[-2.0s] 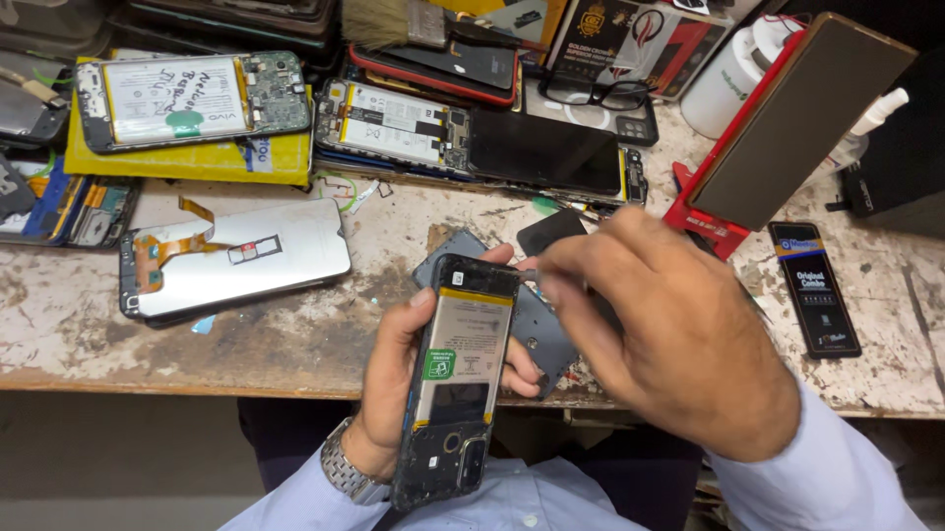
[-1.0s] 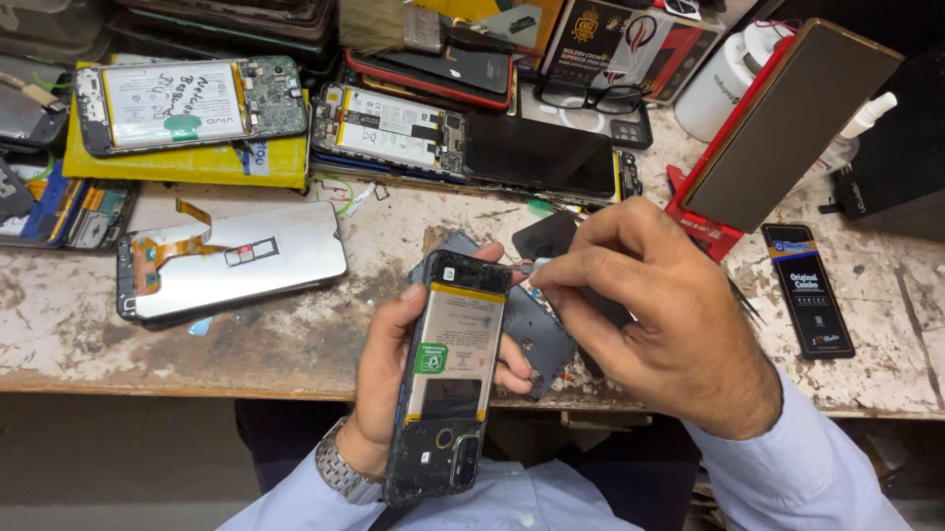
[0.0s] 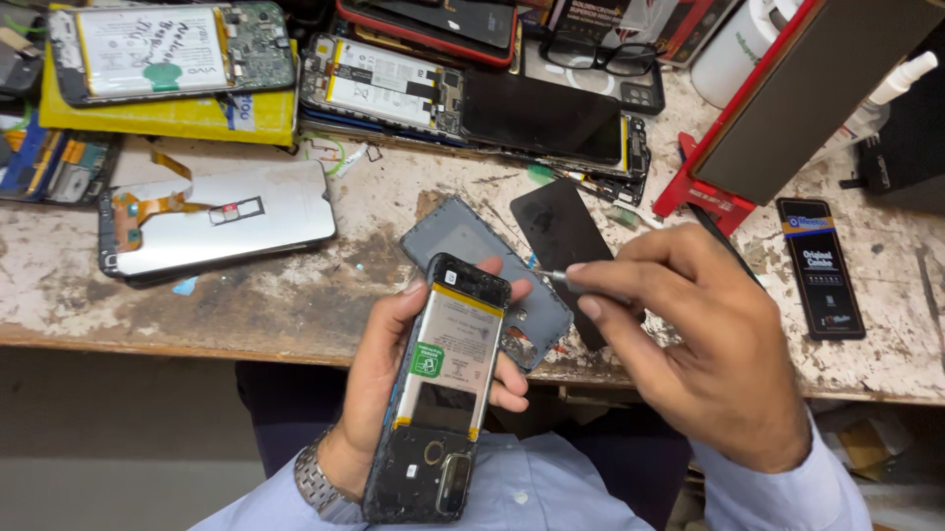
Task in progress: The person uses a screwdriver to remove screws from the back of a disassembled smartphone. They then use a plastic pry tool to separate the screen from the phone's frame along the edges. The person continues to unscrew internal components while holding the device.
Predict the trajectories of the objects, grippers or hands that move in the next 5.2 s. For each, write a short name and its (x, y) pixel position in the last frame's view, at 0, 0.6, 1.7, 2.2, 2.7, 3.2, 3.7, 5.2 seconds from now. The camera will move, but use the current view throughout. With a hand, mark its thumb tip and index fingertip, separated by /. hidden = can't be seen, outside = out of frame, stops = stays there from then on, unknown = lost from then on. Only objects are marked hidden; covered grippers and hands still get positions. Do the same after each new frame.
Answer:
black smartphone with exposed battery and green sticker: (440, 388) (450, 395) (464, 404) (462, 403) (470, 408) (465, 404) (461, 400) (440, 372)
silver precision screwdriver: (579, 285) (554, 298) (515, 252) (514, 253) (511, 252) (511, 249) (512, 240) (509, 241)
left hand: (415, 283)/(503, 259) (434, 293)/(511, 258) (459, 309)/(529, 319) (451, 309)/(527, 335) (455, 312)/(522, 337) (449, 313)/(523, 328) (440, 298)/(529, 326) (428, 280)/(504, 245)
right hand: (587, 308)/(579, 274) (557, 326)/(545, 291) (515, 290)/(506, 278) (520, 295)/(509, 283) (512, 293)/(503, 281) (525, 290)/(504, 281) (524, 283)/(503, 268) (499, 276)/(485, 264)

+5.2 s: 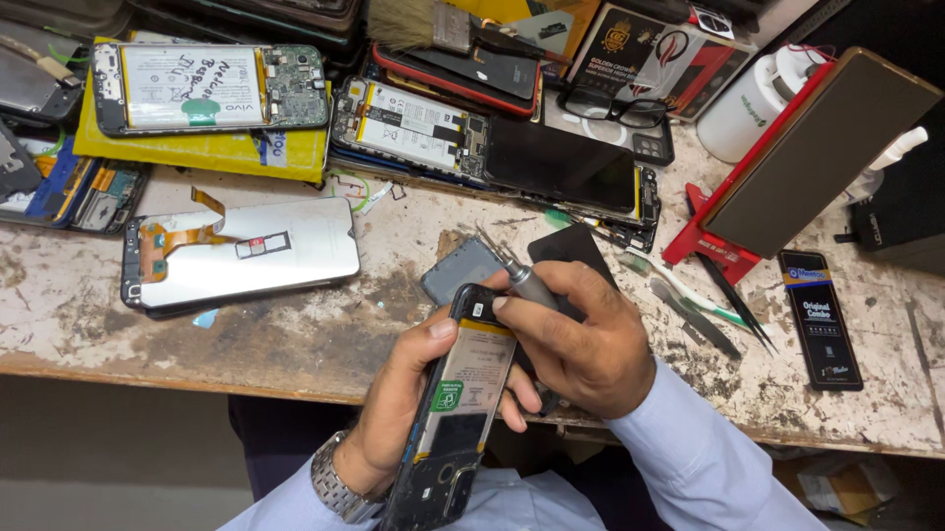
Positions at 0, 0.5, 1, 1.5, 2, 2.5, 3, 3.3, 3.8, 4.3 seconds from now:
silver precision screwdriver: (524, 280) (528, 289) (567, 323) (567, 326) (558, 317) (552, 305) (553, 304) (549, 303) (563, 309) (557, 310)
left hand: (443, 316)/(516, 281) (437, 311)/(515, 281) (425, 305)/(516, 264) (438, 306)/(517, 267) (442, 306)/(519, 269) (447, 304)/(525, 272) (446, 302)/(523, 268) (446, 302)/(523, 270) (444, 299)/(524, 266) (434, 286)/(521, 264)
right hand: (511, 313)/(502, 304) (514, 312)/(503, 305) (575, 343)/(591, 312) (572, 340)/(583, 312) (573, 349)/(567, 316) (574, 339)/(569, 301) (564, 313)/(558, 281) (559, 323)/(559, 283) (569, 307)/(563, 268) (561, 314)/(563, 278)

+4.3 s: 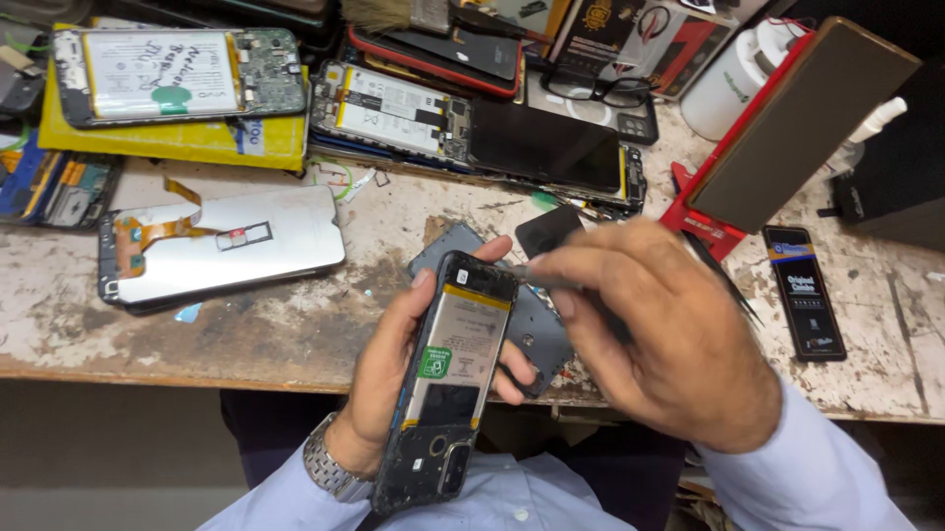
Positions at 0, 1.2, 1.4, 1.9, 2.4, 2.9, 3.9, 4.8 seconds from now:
black smartphone with exposed battery and green sticker: (447, 382) (442, 378) (440, 376) (421, 352) (452, 317) (445, 301) (581, 286) (576, 287)
silver precision screwdriver: (546, 279) (552, 272) (623, 249) (601, 282) (609, 291) stops
left hand: (423, 266)/(511, 244) (414, 267)/(509, 250) (407, 267)/(507, 248) (354, 236)/(461, 205) (359, 223)/(444, 157) (348, 227)/(405, 154) (589, 354)/(545, 175) (589, 330)/(586, 220)
right hand: (552, 288)/(552, 250) (567, 297)/(566, 269) (611, 262)/(635, 239) (598, 291)/(625, 287) (496, 466)/(533, 334) (467, 448)/(484, 349) (640, 357)/(666, 275) (659, 329)/(664, 257)

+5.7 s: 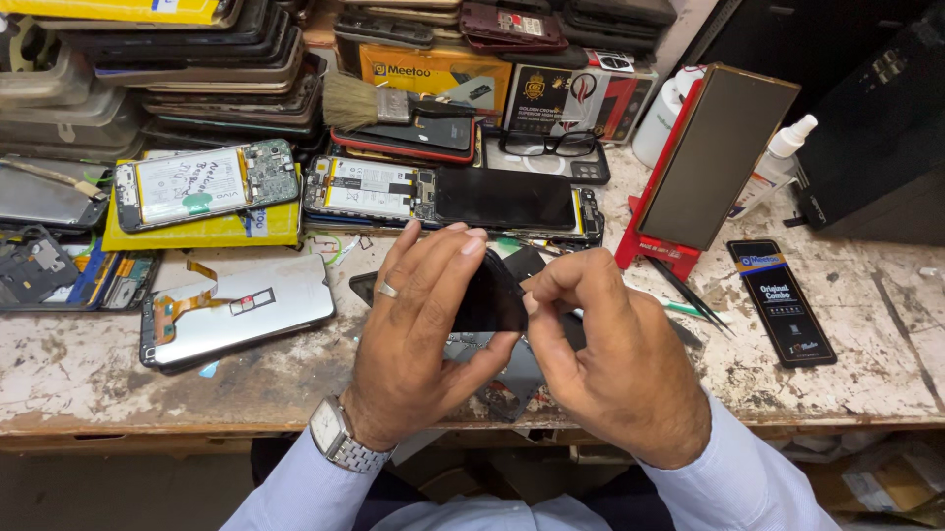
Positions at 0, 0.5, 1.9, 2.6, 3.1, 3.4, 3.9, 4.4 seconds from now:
black smartphone with exposed battery and green sticker: (480, 291) (362, 273) (420, 401) (415, 400) (424, 399) (419, 401) stops
silver precision screwdriver: (565, 308) (565, 308) (500, 327) (456, 323) (445, 335) (436, 332) stops
left hand: (511, 337)/(478, 246) (368, 298)/(313, 190) (370, 327)/(440, 286) (373, 333)/(433, 286) (371, 339)/(423, 288) (364, 339)/(416, 289) stops
right hand: (536, 312)/(550, 282) (595, 281)/(594, 264) (512, 338)/(511, 313) (468, 343)/(456, 314) (444, 361)/(433, 330) (440, 352)/(439, 327) (430, 350)/(430, 328) (432, 354)/(431, 330)

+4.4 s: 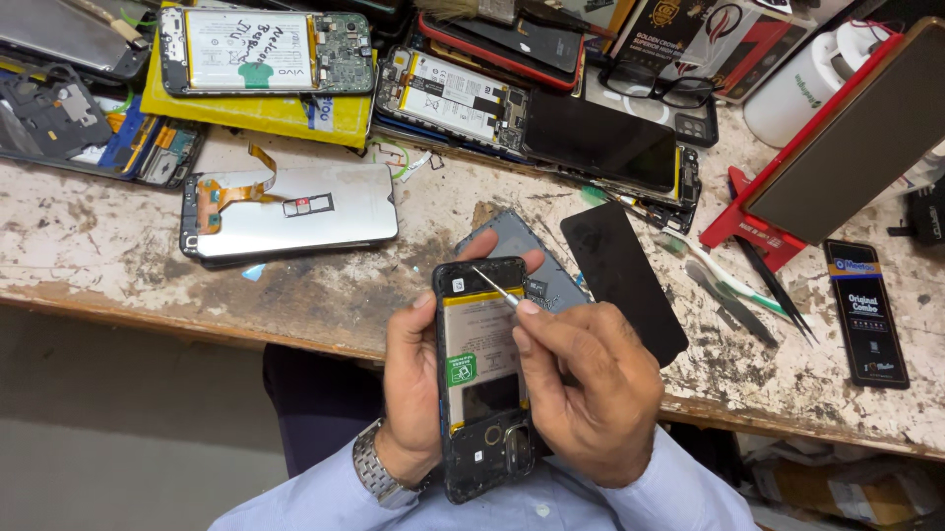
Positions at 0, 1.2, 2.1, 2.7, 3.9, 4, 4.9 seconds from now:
black smartphone with exposed battery and green sticker: (483, 378) (487, 376) (492, 390) (493, 395) (498, 392) stops
silver precision screwdriver: (521, 307) (584, 248) (534, 237) (542, 241) (540, 246) (537, 247) (564, 241)
left hand: (426, 290)/(494, 237) (434, 293)/(502, 230) (460, 305)/(521, 248) (460, 301)/(532, 257) (470, 306)/(523, 261) (474, 304)/(528, 265) (472, 296)/(544, 283)
right hand: (516, 329)/(527, 305) (568, 285)/(550, 261) (532, 288)/(540, 261) (519, 292)/(520, 275) (535, 299)/(543, 273) (540, 291)/(549, 269) (533, 290)/(536, 270)

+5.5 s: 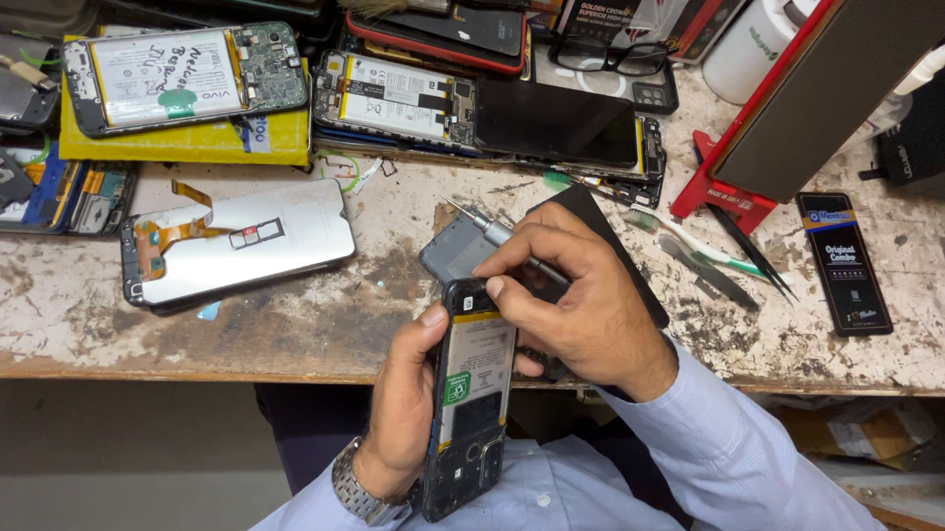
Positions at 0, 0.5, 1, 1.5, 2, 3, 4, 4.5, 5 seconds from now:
silver precision screwdriver: (505, 240) (520, 249) (488, 251) (592, 196) (645, 282) (558, 302) (553, 302) stops
left hand: (431, 307)/(516, 301) (429, 314)/(491, 269) (438, 317)/(495, 268) (422, 308)/(501, 262) (418, 292)/(499, 248) (431, 302)/(499, 252) stops
right hand: (498, 291)/(491, 277) (495, 299)/(497, 272) (491, 307)/(487, 275) (590, 243)/(586, 223) (642, 287)/(653, 251) (553, 316)/(575, 280) (548, 323)/(539, 280) (552, 324)/(540, 268) (542, 314)/(552, 243)

